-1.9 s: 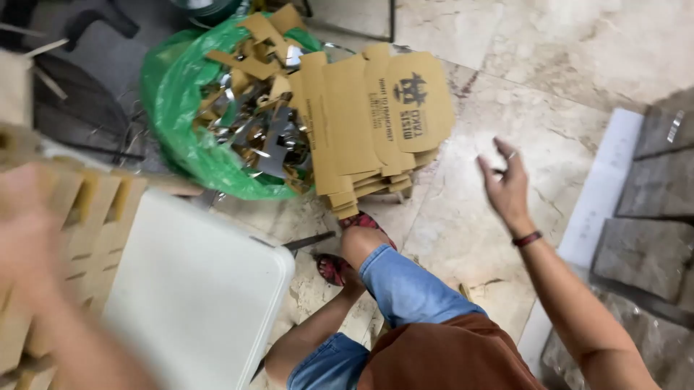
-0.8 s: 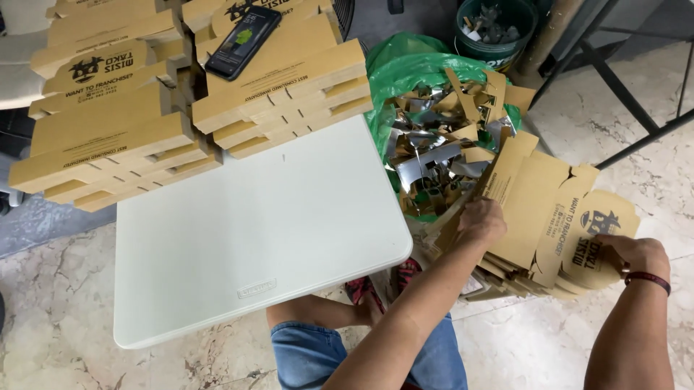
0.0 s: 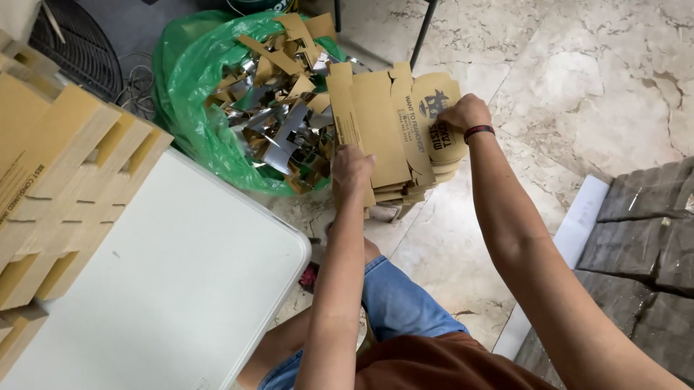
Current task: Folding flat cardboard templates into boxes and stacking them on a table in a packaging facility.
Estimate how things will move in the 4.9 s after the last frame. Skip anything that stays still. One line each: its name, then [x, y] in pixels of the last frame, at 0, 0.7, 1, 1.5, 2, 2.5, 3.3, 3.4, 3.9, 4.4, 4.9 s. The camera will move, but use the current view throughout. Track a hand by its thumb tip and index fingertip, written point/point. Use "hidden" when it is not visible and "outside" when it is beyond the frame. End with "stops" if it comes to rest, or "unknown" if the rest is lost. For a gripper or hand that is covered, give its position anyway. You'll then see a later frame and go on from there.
bundle of flat printed cardboard box templates: [393, 128] [393, 127] [391, 126] [396, 129] [397, 121] [292, 193] outside [124, 359] outside outside [123, 352]
left hand: [375, 157]/[350, 157] [377, 159]/[349, 157] [377, 159]/[345, 154] [373, 159]/[345, 155] [363, 155]/[327, 145] [208, 236]/[46, 245] outside outside outside outside outside
right hand: [437, 120]/[459, 113] [437, 121]/[458, 116] [436, 120]/[458, 115] [439, 118]/[462, 115] [436, 107]/[436, 104] [340, 184]/[305, 146] outside outside/[38, 359] outside outside outside

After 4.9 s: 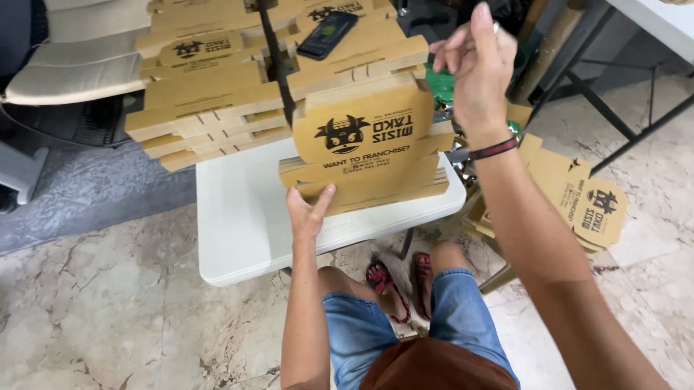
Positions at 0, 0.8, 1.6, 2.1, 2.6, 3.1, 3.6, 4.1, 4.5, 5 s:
bundle of flat printed cardboard box templates: [364, 152] [367, 166] [389, 286] [376, 328] [374, 333] [383, 338] [375, 336] [375, 338] [372, 337] [382, 341]
left hand: [334, 188]/[318, 178] [333, 193]/[324, 184] [355, 287]/[346, 302] [330, 327]/[326, 314] [316, 334]/[316, 325] [386, 275]/[373, 278] [343, 294]/[345, 302] [356, 284]/[347, 308] [357, 286]/[342, 312] [337, 298]/[336, 328]
right hand: [469, 15]/[432, 44] [343, 162]/[366, 127] [421, 272]/[459, 293] [423, 268]/[423, 248] [385, 270]/[417, 278] [385, 304]/[411, 302] [378, 317]/[409, 306] [374, 320]/[407, 313] [377, 325]/[408, 308] [385, 336]/[405, 307]

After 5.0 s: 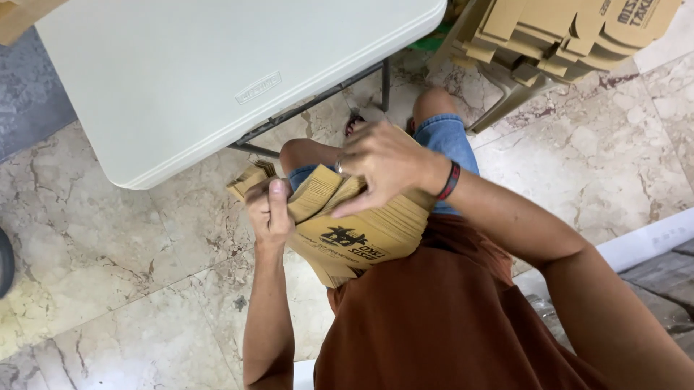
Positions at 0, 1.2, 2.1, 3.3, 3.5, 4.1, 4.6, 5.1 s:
bundle of flat printed cardboard box templates: [336, 222] [343, 238] [345, 232] [345, 213] [343, 213] [333, 220] stops
left hand: [276, 184]/[286, 215] [245, 219]/[278, 243] [242, 220]/[265, 248] [252, 181]/[271, 212] [244, 191]/[267, 219] [236, 214]/[263, 237] [241, 207]/[267, 228] [241, 207]/[267, 228]
right hand: [335, 219]/[360, 181] [415, 235]/[392, 228] [407, 233]/[383, 209] [393, 209]/[393, 190] [390, 204]/[381, 189] [382, 207]/[369, 198] [388, 210]/[362, 193] [387, 215]/[361, 191]

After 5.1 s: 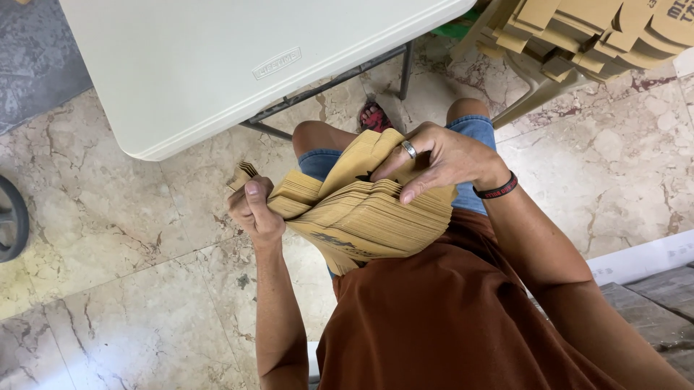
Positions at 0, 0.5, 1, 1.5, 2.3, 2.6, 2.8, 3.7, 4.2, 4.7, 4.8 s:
right hand: [401, 205]/[376, 178] [391, 178]/[368, 172] [399, 212]/[375, 182] [390, 184]/[365, 164] [397, 217]/[373, 180] [389, 192]/[369, 159] [395, 171]/[362, 170] [396, 215]/[364, 174] [393, 210]/[366, 173] [388, 190]/[356, 177] [391, 223]/[355, 177]

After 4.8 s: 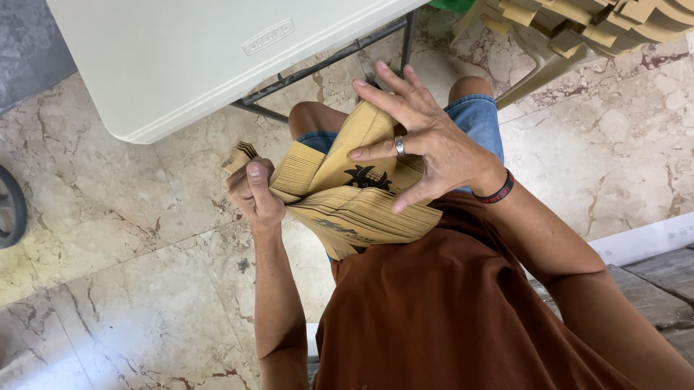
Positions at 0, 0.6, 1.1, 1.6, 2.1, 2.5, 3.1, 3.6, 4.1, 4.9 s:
right hand: [389, 205]/[351, 158] [387, 209]/[356, 161] [389, 203]/[357, 161] [388, 180]/[351, 164] [384, 212]/[352, 168] [387, 209]/[354, 167] [370, 172]/[352, 157] [383, 223]/[350, 173] [385, 214]/[350, 171] [379, 176]/[349, 178]

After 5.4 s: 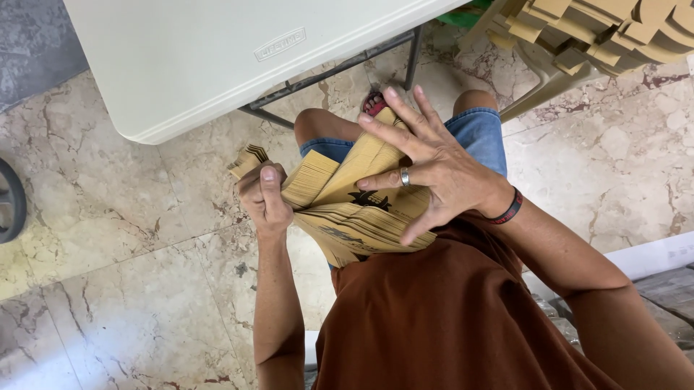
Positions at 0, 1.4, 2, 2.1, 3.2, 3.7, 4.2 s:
right hand: [396, 243]/[357, 185] [385, 222]/[359, 186] [383, 239]/[350, 187] [380, 244]/[349, 188] [372, 194]/[346, 192] [374, 246]/[346, 196] [379, 238]/[350, 195]

